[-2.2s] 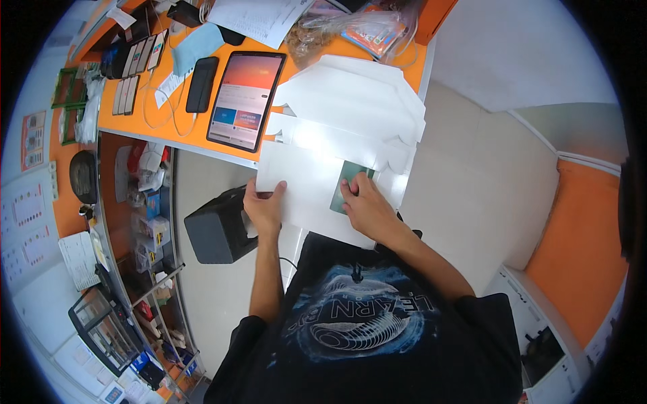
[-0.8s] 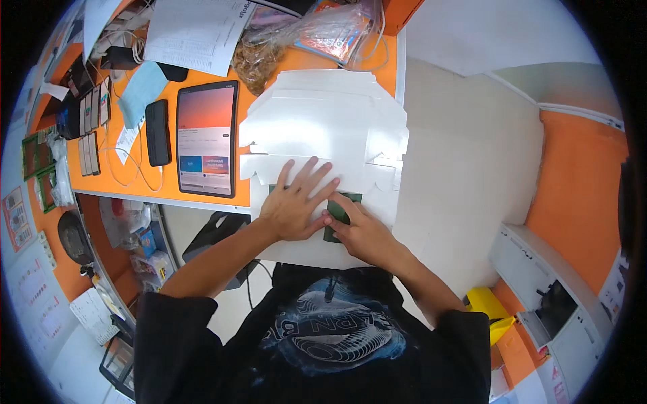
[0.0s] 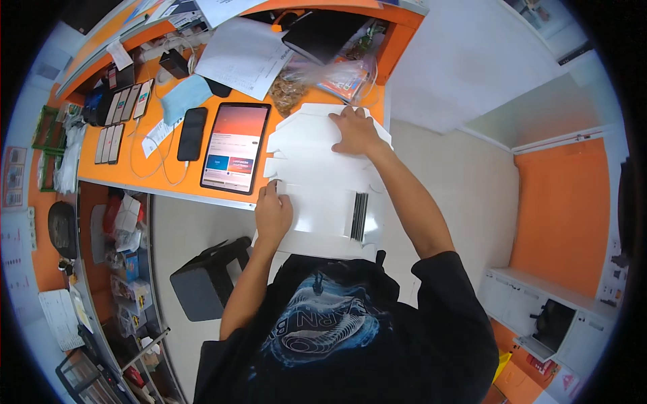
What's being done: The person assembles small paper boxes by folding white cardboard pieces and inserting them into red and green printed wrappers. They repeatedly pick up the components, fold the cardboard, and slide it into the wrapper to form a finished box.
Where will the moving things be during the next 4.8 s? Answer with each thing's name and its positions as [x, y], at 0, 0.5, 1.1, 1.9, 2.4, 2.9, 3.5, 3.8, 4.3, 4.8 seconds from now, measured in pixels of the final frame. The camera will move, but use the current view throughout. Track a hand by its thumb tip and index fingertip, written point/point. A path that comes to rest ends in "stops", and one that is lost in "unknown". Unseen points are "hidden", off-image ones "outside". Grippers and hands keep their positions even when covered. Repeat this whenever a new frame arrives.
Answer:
bunch of flat white box blanks: [323, 180] [319, 179] [310, 184] [304, 187] [309, 187] [308, 209] [299, 229] [296, 227] [308, 194] [322, 169]
left hand: [281, 195]/[275, 182] [280, 197]/[279, 188] [293, 201]/[279, 175] [305, 223]/[312, 181] [305, 218]/[309, 195] [303, 211]/[295, 186] [329, 257]/[324, 230] [325, 254]/[321, 224] [274, 224]/[259, 208] [266, 186]/[260, 175]
right hand: [337, 150]/[336, 119] [339, 146]/[333, 112] [345, 139]/[328, 115] [329, 211]/[323, 200] [322, 223]/[321, 200] [331, 187]/[317, 174] [314, 261]/[300, 247] [318, 246]/[299, 226] [351, 167]/[359, 143] [367, 180]/[378, 167]

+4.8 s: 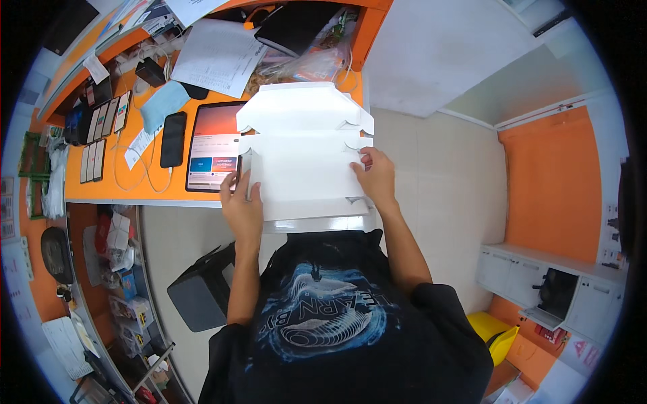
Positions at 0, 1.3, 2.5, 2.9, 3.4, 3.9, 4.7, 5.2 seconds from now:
red and green paper box: hidden [319, 179] [271, 158] [244, 173] [177, 245] [188, 372] [77, 216] [90, 251]
left hand: [252, 184]/[245, 173] [365, 182]/[351, 164] [259, 184]/[270, 159] [260, 199]/[271, 177] [226, 244]/[217, 230] [191, 360]/[188, 362] [82, 227]/[74, 221] [103, 250]/[95, 248]
right hand: [352, 168]/[363, 154] [405, 192]/[411, 189] [333, 211]/[311, 203] [305, 213]/[297, 197] [244, 255]/[230, 245] [255, 272]/[250, 266] [224, 212]/[231, 213] [248, 238]/[254, 239]

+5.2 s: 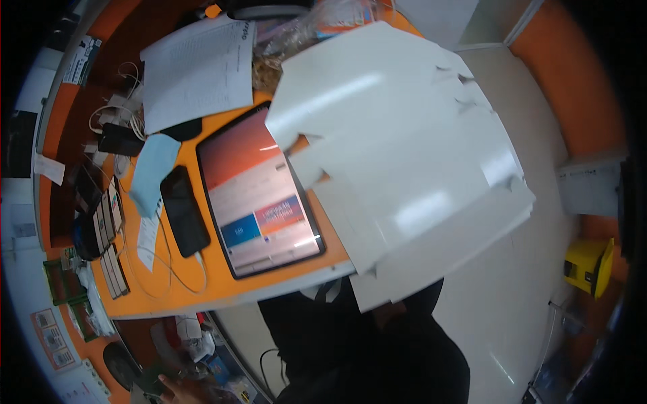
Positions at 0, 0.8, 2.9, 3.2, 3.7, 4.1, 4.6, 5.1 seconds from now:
red and green paper box: [154, 382] [261, 351] [335, 328] [345, 298] [344, 319] [356, 331] [356, 330] [361, 325]
left hand: [168, 376]/[159, 375] [340, 345]/[333, 340] [309, 347]/[279, 357] [317, 337]/[295, 327] [339, 352]/[345, 344] [338, 358]/[343, 348] [342, 356]/[345, 348] [353, 349]/[350, 348]
right hand: [338, 280]/[345, 276] [307, 373]/[287, 366] [390, 312]/[387, 301] [390, 298]/[390, 283] [357, 331]/[354, 317] [362, 340]/[349, 337] [361, 338]/[347, 335] [370, 334]/[357, 332]

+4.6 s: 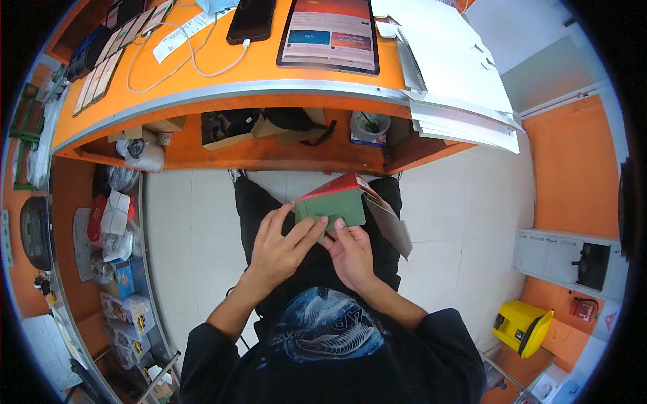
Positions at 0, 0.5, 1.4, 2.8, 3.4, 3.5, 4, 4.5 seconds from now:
red and green paper box: [344, 204] [343, 211] [344, 222] [342, 231] [334, 235] [335, 231] [335, 216] [322, 215]
left hand: [310, 241]/[323, 222] [321, 242]/[324, 233] [329, 247]/[324, 209] [306, 242]/[306, 213] [311, 234]/[309, 219] [309, 231]/[305, 211] [297, 231]/[294, 208] [305, 229]/[303, 206]
right hand: [344, 219]/[328, 212] [347, 228]/[330, 224] [349, 235]/[357, 213] [320, 249]/[318, 237] [322, 247]/[318, 239] [322, 243]/[319, 234] [317, 228]/[317, 212] [319, 217]/[319, 196]

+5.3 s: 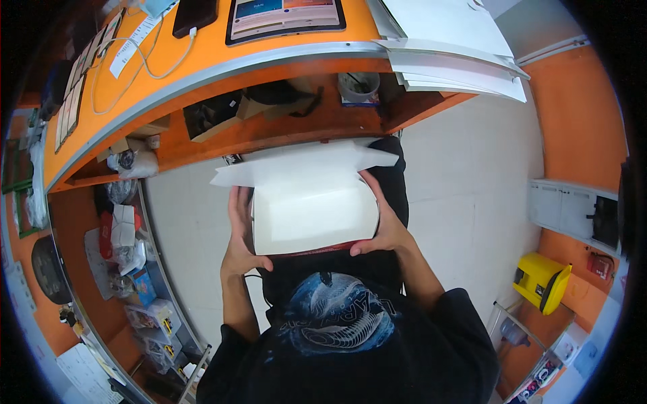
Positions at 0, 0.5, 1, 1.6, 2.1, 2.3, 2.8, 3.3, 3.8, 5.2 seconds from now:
red and green paper box: [313, 207] [298, 249] [308, 274] [303, 270] [299, 250] [287, 241] [263, 154] [274, 96] stops
red and green paper box: hidden hidden hidden hidden hidden hidden hidden hidden outside [285, 170]
left hand: [278, 267]/[245, 189] [217, 216]/[249, 209] [260, 235]/[263, 231] [260, 227]/[270, 223] [251, 226]/[262, 212] [243, 222]/[255, 210] [243, 177]/[254, 164] [265, 144]/[272, 145] [274, 145]/[283, 142] [258, 230]/[267, 216]
right hand: [348, 253]/[363, 168] [356, 268]/[345, 210] [312, 230]/[303, 222] [293, 222]/[289, 220] [273, 28]/outside [283, 19]/outside [340, 189]/[342, 175] [415, 159]/[419, 150] [465, 33]/[458, 27] [336, 200]/[356, 210]

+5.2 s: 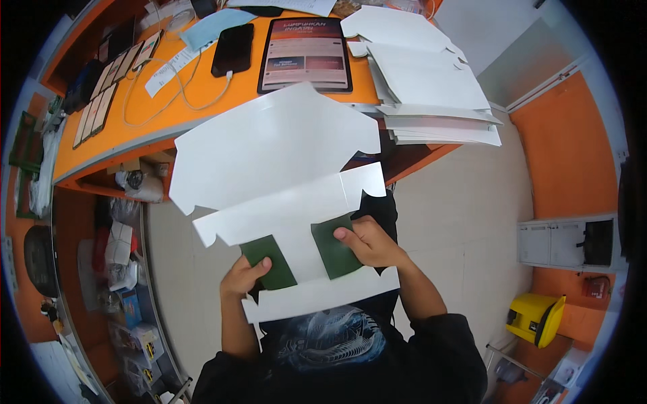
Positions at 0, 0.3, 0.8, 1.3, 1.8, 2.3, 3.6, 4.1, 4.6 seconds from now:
red and green paper box: [293, 207] [302, 198] [272, 211] [235, 218] [217, 248] [198, 235] [183, 264] [167, 226] [170, 232]
left hand: [264, 258]/[271, 248] [242, 261]/[242, 250] [298, 253]/[298, 237] [272, 252]/[264, 235] [259, 254]/[258, 238] [226, 240]/[232, 229] [181, 268]/[179, 261] [172, 238]/[173, 237] [178, 223]/[178, 221]
right hand: [336, 234]/[352, 245] [327, 237]/[329, 240] [337, 262]/[316, 238] [312, 263]/[302, 252] [300, 258]/[281, 251] [249, 238]/[233, 231] [198, 251]/[190, 247] [173, 208]/[168, 204] [177, 218]/[171, 209]

